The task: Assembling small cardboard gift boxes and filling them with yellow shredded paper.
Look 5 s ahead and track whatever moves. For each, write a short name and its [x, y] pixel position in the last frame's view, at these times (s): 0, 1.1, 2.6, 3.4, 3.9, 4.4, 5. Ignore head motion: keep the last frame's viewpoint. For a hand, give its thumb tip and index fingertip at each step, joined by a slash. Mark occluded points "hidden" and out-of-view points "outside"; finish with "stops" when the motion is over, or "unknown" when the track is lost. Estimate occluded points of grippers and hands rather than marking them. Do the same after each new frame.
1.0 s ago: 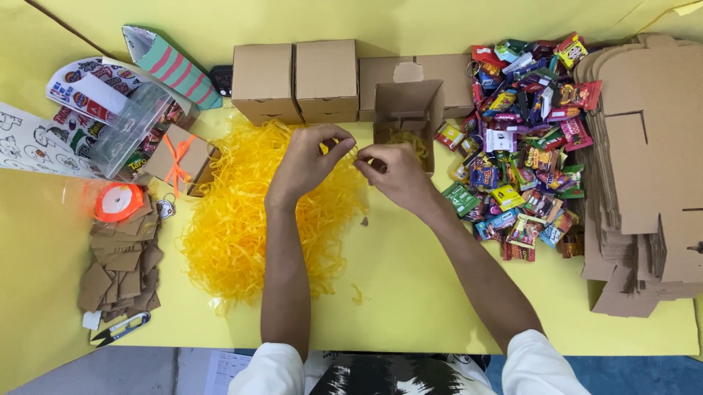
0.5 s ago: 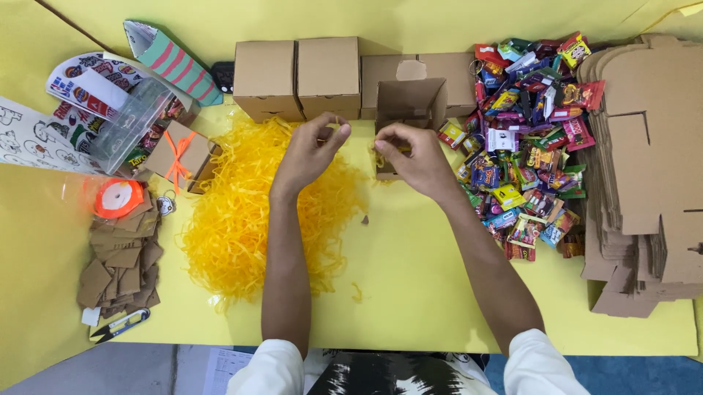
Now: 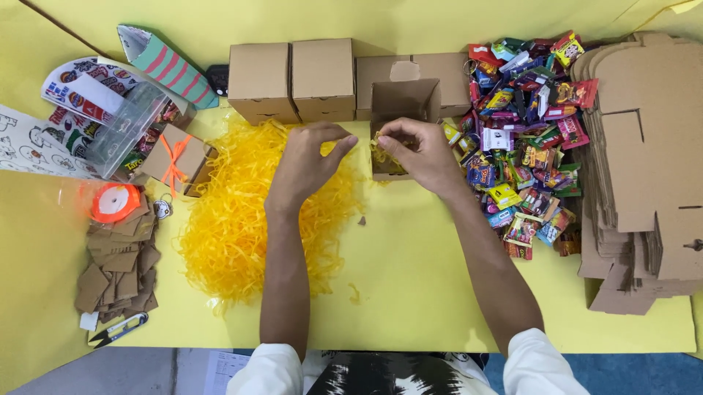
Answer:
left hand: [353, 142]/[358, 137] [346, 144]/[350, 151] [369, 159]/[372, 167] [368, 162]/[369, 169] [355, 156]/[359, 162] [344, 144]/[348, 141] [348, 147]/[354, 142]
right hand: [382, 140]/[376, 134] [399, 139]/[388, 136] [381, 158]/[370, 149] [386, 155]/[372, 145] [396, 144]/[392, 144] [395, 141]/[393, 144] [383, 143]/[377, 142]

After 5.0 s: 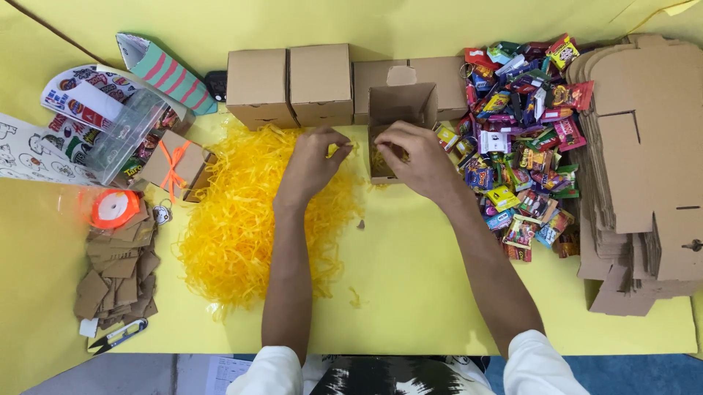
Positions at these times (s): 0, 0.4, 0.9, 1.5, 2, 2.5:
small bunch of yellow paper shreds: [375, 148] [362, 152] [368, 150] [376, 143] [384, 157] [373, 163]
left hand: [346, 150]/[352, 145] [357, 158]/[366, 152] [341, 151]/[348, 148] [359, 155]/[373, 144] [368, 178]/[372, 187] [370, 170]/[375, 174]
right hand: [380, 146]/[375, 145] [362, 157]/[354, 141] [377, 150]/[370, 147] [382, 147]/[377, 134] [399, 144]/[393, 137] [378, 162]/[365, 154]

